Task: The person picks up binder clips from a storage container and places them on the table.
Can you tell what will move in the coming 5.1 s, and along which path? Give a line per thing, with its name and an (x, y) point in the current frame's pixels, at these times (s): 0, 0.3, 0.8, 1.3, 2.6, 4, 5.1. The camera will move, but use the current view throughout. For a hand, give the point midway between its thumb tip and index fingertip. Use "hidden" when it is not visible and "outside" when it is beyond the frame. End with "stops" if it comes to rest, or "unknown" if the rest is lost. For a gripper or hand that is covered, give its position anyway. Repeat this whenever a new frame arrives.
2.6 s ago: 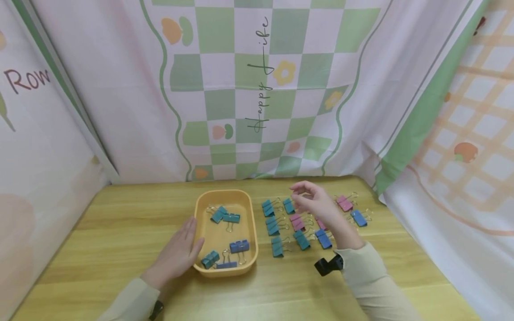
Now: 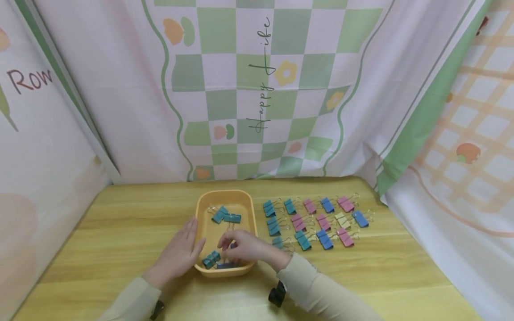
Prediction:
blue binder clip: (226, 266) (226, 266) (224, 265) (228, 258) (255, 221) (323, 206) (366, 231)
right hand: (232, 252) (233, 255) (235, 257) (238, 247) (272, 210) (343, 196) (385, 221)

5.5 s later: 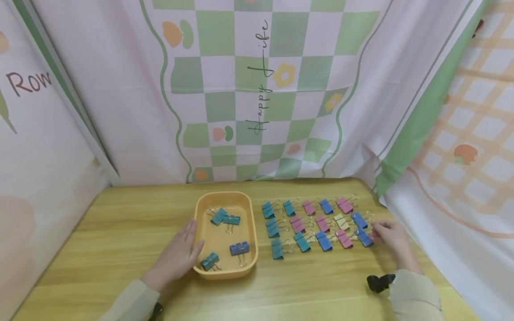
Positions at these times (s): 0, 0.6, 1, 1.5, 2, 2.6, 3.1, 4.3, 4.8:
right hand: (384, 226) (385, 224) (384, 212) (362, 192) (323, 186) (280, 200) (252, 215) (227, 256) (224, 266)

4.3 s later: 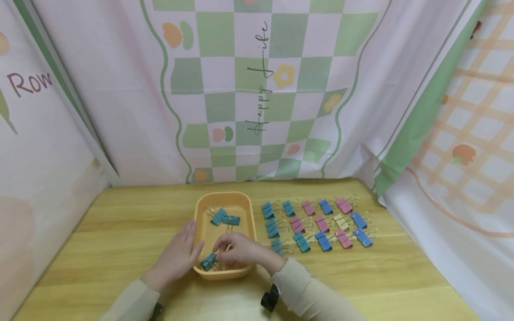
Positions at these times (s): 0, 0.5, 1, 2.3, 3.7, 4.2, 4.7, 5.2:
teal binder clip: (209, 261) (207, 263) (209, 264) (220, 251) (279, 270) (282, 272) stops
right hand: (227, 256) (224, 265) (224, 268) (238, 245) (294, 257) (297, 260) (301, 261) (301, 247)

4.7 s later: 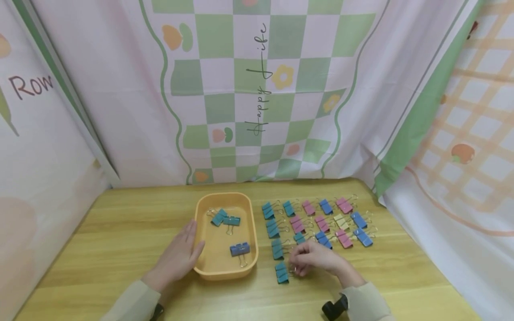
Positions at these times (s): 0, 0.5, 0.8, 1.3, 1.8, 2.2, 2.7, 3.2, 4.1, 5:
right hand: (301, 261) (301, 247) (297, 235) (279, 221) (261, 212) (250, 212) (240, 217) (235, 218) (235, 223) (242, 219)

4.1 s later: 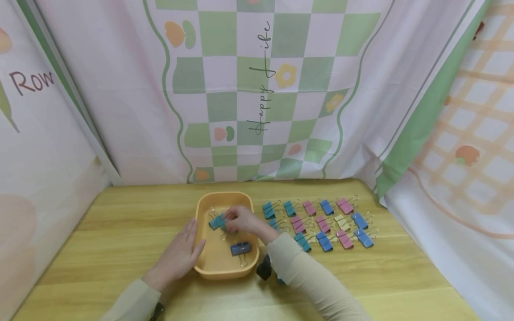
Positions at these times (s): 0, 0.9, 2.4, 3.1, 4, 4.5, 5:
teal binder clip: hidden (231, 227) (270, 229) (292, 243) (304, 264) stops
right hand: (236, 222) (243, 218) (287, 221) (310, 234) (324, 257) (330, 262) (334, 253)

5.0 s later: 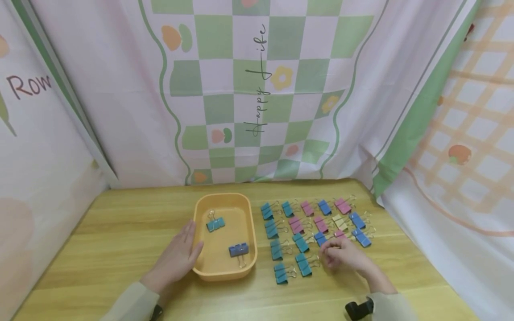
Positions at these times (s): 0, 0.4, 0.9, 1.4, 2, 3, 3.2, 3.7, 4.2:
blue binder clip: (238, 250) (238, 250) (238, 250) (238, 250) (238, 250) (233, 250) (234, 254) (235, 256) (240, 239)
right hand: (332, 252) (326, 233) (298, 223) (273, 228) (255, 238) (246, 245) (247, 247) (249, 248) (253, 235)

